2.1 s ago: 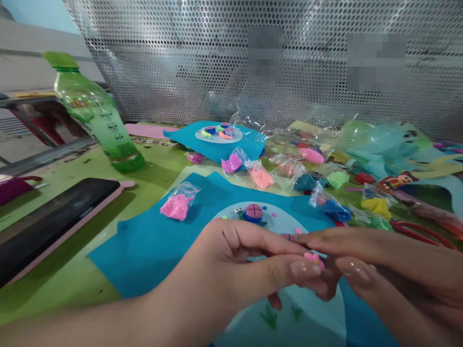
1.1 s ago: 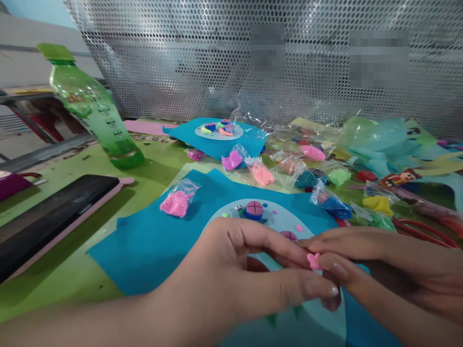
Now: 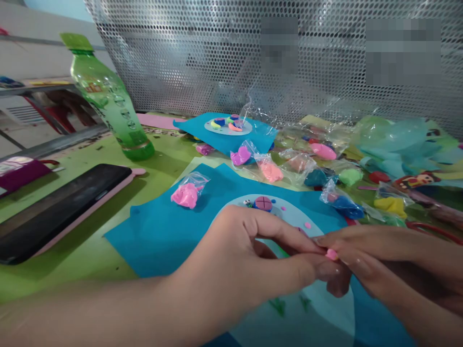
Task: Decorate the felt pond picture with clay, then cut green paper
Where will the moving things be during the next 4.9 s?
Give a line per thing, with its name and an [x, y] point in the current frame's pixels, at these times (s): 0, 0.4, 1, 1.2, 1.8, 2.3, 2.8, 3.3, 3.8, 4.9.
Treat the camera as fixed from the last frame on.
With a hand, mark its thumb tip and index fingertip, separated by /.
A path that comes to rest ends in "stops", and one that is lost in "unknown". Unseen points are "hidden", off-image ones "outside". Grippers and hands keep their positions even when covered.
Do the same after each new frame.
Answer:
small pink clay flower: [332, 254] [334, 252] [333, 256] [333, 253] [324, 246] [313, 201] hidden hidden hidden hidden
clear bag of pink clay: [187, 193] [187, 193] [187, 193] [187, 193] [187, 193] [187, 193] [191, 201] [253, 185] hidden hidden
left hand: [333, 268]/[337, 274] [339, 270]/[341, 267] [342, 271]/[348, 275] [335, 269]/[340, 267] [337, 264]/[331, 259] [223, 171]/[207, 166] [210, 185]/[197, 176] [246, 185]/[257, 138] [275, 227]/[336, 155] [283, 229]/[362, 195]

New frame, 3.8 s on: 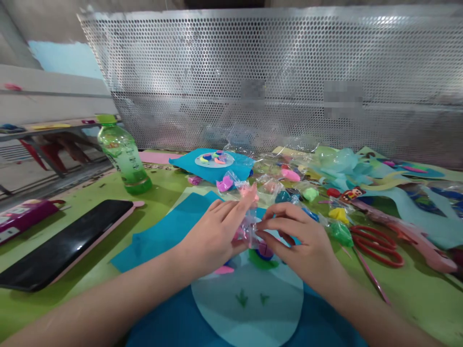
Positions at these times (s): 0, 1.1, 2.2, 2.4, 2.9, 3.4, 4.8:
clear bag of pink clay: [245, 231] [261, 248] [244, 238] [245, 240] [249, 252] [248, 265] [221, 209]
left hand: [246, 237]/[261, 188] [248, 236]/[273, 208] [252, 247]/[258, 198] [248, 246]/[258, 202] [247, 243]/[265, 209] [260, 262]/[265, 208] [230, 211]/[230, 180]
right hand: [263, 230]/[255, 232] [251, 246]/[253, 247] [256, 240]/[250, 245] [260, 244]/[249, 251] [255, 252]/[252, 258] [258, 249]/[263, 254] [274, 235]/[279, 239]

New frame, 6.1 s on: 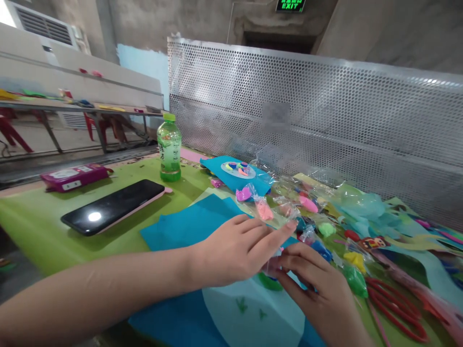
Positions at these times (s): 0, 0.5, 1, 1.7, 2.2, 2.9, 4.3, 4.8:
clear bag of pink clay: [271, 264] [272, 264] [260, 245] [211, 216] [210, 209] stops
left hand: [279, 256]/[293, 225] [272, 252]/[293, 225] [264, 241]/[286, 209] [231, 210]/[225, 173] [263, 239]/[270, 218] [286, 249]/[295, 226] [291, 249]/[295, 232] [295, 255]/[299, 238]
right hand: [275, 269]/[270, 273] [275, 267]/[279, 273] [287, 257]/[295, 263] [300, 235]/[293, 256] [316, 220]/[312, 238] [325, 216]/[326, 237] [319, 223]/[318, 236] [318, 223]/[318, 237]

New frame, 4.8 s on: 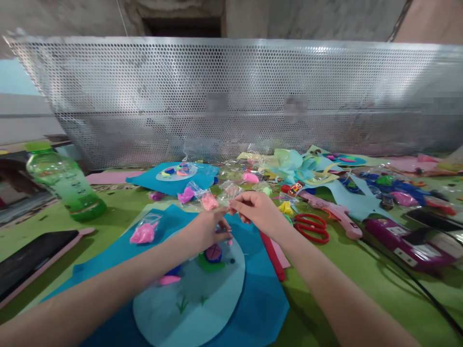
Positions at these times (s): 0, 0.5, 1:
left hand: [232, 234]/[235, 216] [229, 228]/[234, 214] [212, 235]/[212, 214]
right hand: [228, 201]/[231, 213] [228, 200]/[231, 212] [208, 224]/[215, 237]

